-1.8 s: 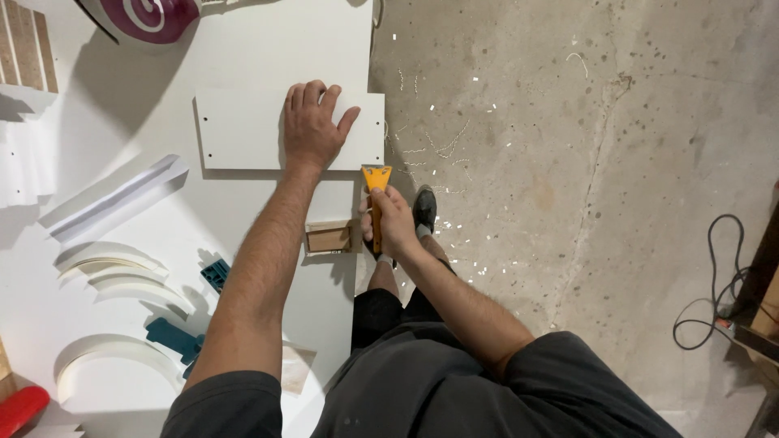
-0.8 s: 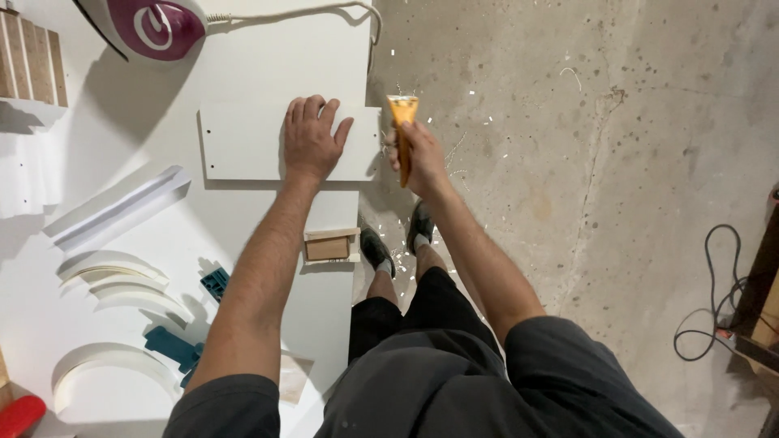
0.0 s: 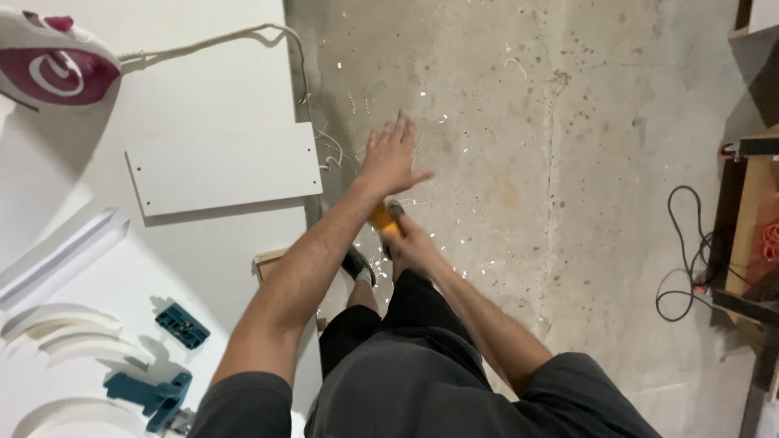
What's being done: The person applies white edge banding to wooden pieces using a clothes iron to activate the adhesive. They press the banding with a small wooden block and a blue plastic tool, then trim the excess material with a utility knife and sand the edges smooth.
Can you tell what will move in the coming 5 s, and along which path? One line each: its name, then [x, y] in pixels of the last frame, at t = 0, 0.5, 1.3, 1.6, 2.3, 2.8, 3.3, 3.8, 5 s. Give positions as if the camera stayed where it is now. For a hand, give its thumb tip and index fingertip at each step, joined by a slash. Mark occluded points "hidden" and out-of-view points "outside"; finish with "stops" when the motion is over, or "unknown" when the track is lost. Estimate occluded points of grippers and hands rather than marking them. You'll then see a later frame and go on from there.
yellow blade scraper: [389, 227] [262, 330] [268, 324] stops
wooden sanding block: [273, 264] [273, 264] [274, 266] [272, 248] [310, 129] [315, 164] [304, 143] [301, 148] [305, 143]
left hand: [426, 159]/[423, 130] [281, 148]/[248, 124] [251, 140]/[246, 129] [251, 141]/[246, 130] [264, 136]/[249, 126] stops
right hand: [382, 230]/[386, 225] [264, 334]/[259, 324] [286, 292]/[265, 268] [277, 263]/[273, 252] [312, 151]/[315, 135] [314, 171]/[313, 157] [303, 163]/[298, 153] [300, 161]/[291, 151] [303, 156]/[305, 140]

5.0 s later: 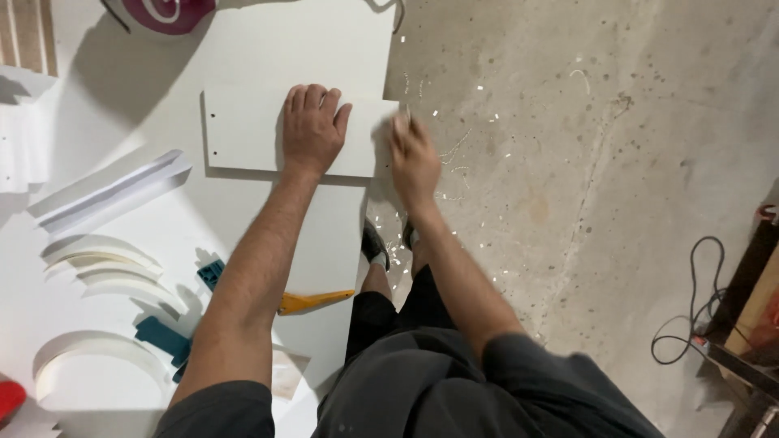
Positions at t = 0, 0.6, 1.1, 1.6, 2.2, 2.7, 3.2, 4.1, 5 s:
wooden sanding block: [399, 127] [395, 164] [397, 108] [313, 255] [323, 249] stops
right hand: [391, 140]/[398, 123] [388, 166]/[391, 150] [389, 129]/[388, 114] [305, 262]/[305, 246] [390, 127]/[401, 135] [394, 129]/[395, 145] [383, 182]/[400, 190] [390, 144]/[392, 145] [406, 109]/[406, 98]

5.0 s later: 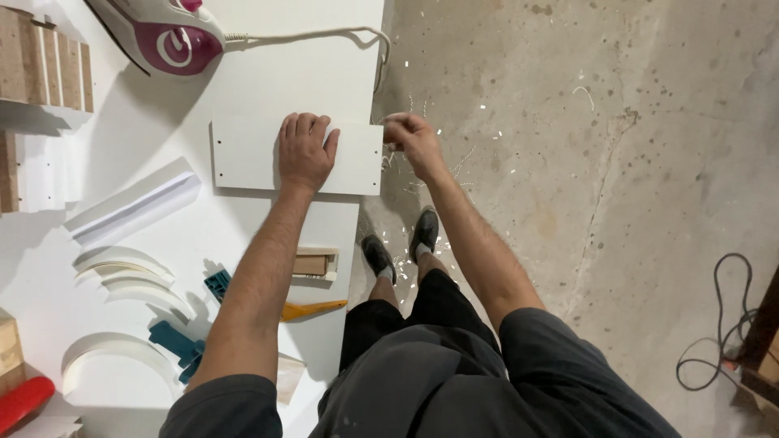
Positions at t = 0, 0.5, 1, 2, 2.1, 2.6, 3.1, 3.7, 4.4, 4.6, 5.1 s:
white wooden panel: [298, 157] [298, 155] [301, 145] [265, 179] [244, 186] [229, 202] [215, 202] [222, 204] [231, 198] stops
white edge banding strip: hidden hidden hidden hidden hidden hidden hidden hidden hidden [95, 348] [55, 380]
left hand: [339, 130]/[327, 122] [338, 127]/[324, 113] [263, 121]/[223, 116] [288, 241]/[281, 261] [271, 248]/[264, 264] [254, 259]/[244, 273] [233, 305]/[233, 292] [233, 302]/[233, 292] [131, 332]/[146, 331] [150, 339]/[160, 335] [85, 350]/[95, 356]
right hand: [385, 130]/[386, 120] [370, 124]/[367, 142] [379, 112]/[375, 128] [246, 107]/[228, 91] [224, 117]/[205, 101] [201, 150]/[184, 124] [153, 104]/[167, 96] [156, 104]/[168, 96] [233, 190]/[255, 175] [232, 201]/[255, 189] [218, 213]/[238, 210]

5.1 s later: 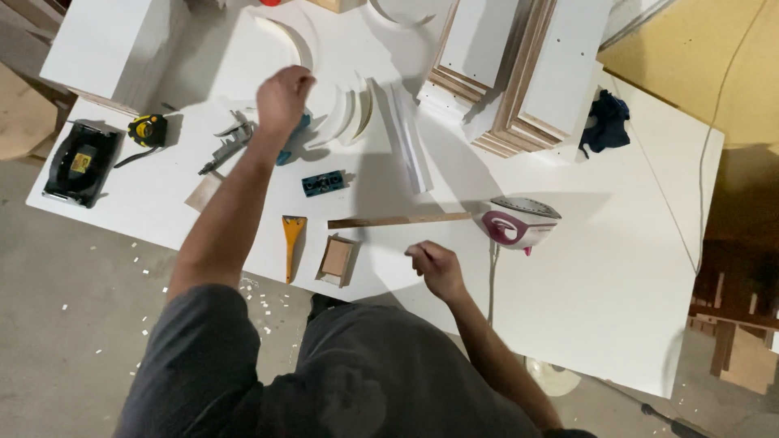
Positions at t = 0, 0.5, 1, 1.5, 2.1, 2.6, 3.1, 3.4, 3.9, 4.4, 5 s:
white wooden panel: [399, 231] [399, 231] [399, 231] [399, 231] [401, 225] [415, 232] [407, 228] stops
folded white paper sheet: [404, 137] [404, 137] [404, 137] [404, 137] [404, 137] [402, 140] [419, 179] [399, 208] [388, 214] [393, 215] [394, 215]
white edge banding strip: [295, 58] [407, 239] [408, 219] [403, 222] [402, 220] [412, 217] [404, 219] [402, 222] hidden hidden hidden
left hand: [310, 84]/[306, 93] [369, 258]/[368, 251] [340, 228]/[334, 218] [341, 227]/[333, 219] [338, 223]/[334, 219] [398, 155]/[400, 153] [440, 164]/[443, 167] [427, 199]/[420, 199] [423, 222]/[423, 215] [435, 221]/[434, 220] [383, 226]/[390, 224]
right hand: [413, 247]/[409, 256] [448, 233]/[452, 230] [465, 211]/[471, 216] [469, 212]/[469, 210] [472, 210]/[469, 210] [474, 209]/[470, 210] [473, 208]/[470, 210] [468, 206]/[465, 208] [466, 207]/[464, 208] [475, 221]/[478, 209] [459, 218]/[460, 214]

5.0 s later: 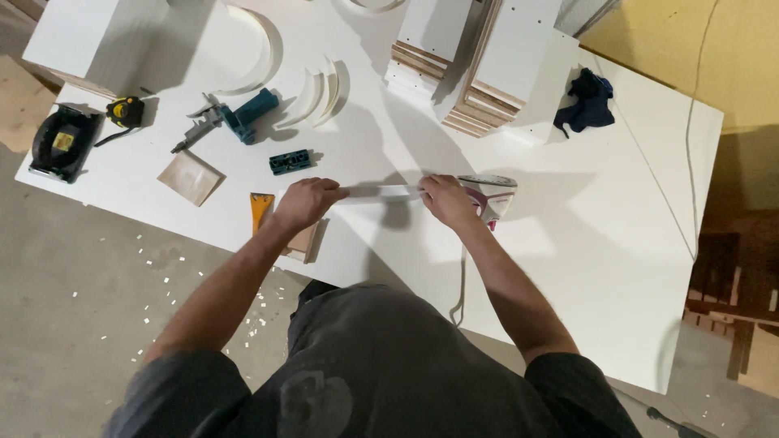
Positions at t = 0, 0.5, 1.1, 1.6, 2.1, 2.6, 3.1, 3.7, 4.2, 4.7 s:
purple and white clothes iron: [486, 198] [486, 198] [482, 201] [455, 200] [444, 192] [418, 190] [360, 192] [428, 187] [452, 188] [411, 188]
folded white paper sheet: [360, 192] [357, 192] [360, 192] [361, 195] [359, 191] [354, 192] [333, 194] [352, 191] [359, 191] [352, 190]
left hand: [340, 197]/[347, 196] [378, 197]/[377, 195] [385, 191]/[383, 195] [384, 196]/[385, 196] [385, 196]/[387, 193] [333, 200]/[334, 196] [315, 200]/[316, 197] stops
right hand: [422, 194]/[423, 189] [422, 193]/[422, 189] [473, 219]/[488, 222] [450, 192]/[472, 191] [437, 183]/[458, 178] [411, 184]/[432, 176] [347, 189]/[372, 177] [419, 184]/[444, 174] [443, 184]/[468, 177] [401, 185]/[425, 176]

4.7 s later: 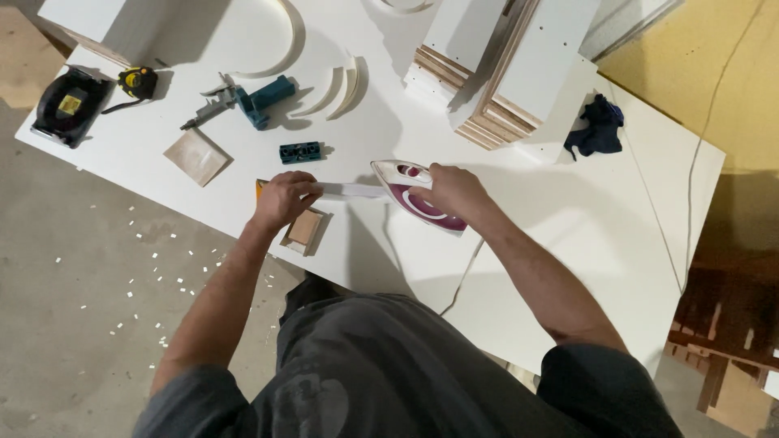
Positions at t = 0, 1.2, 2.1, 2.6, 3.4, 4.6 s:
purple and white clothes iron: [421, 195] [356, 190] [322, 188] [290, 186] [310, 188] [322, 186]
left hand: [317, 194]/[320, 190] [325, 198]/[317, 199] [294, 204]/[285, 192] [291, 207]/[291, 188] [298, 199]/[295, 190] [283, 195]/[284, 195]
right hand: [411, 191]/[434, 183] [342, 186]/[370, 177] [305, 184]/[335, 175] [266, 182]/[297, 175] [292, 184]/[322, 174] [298, 183]/[333, 174]

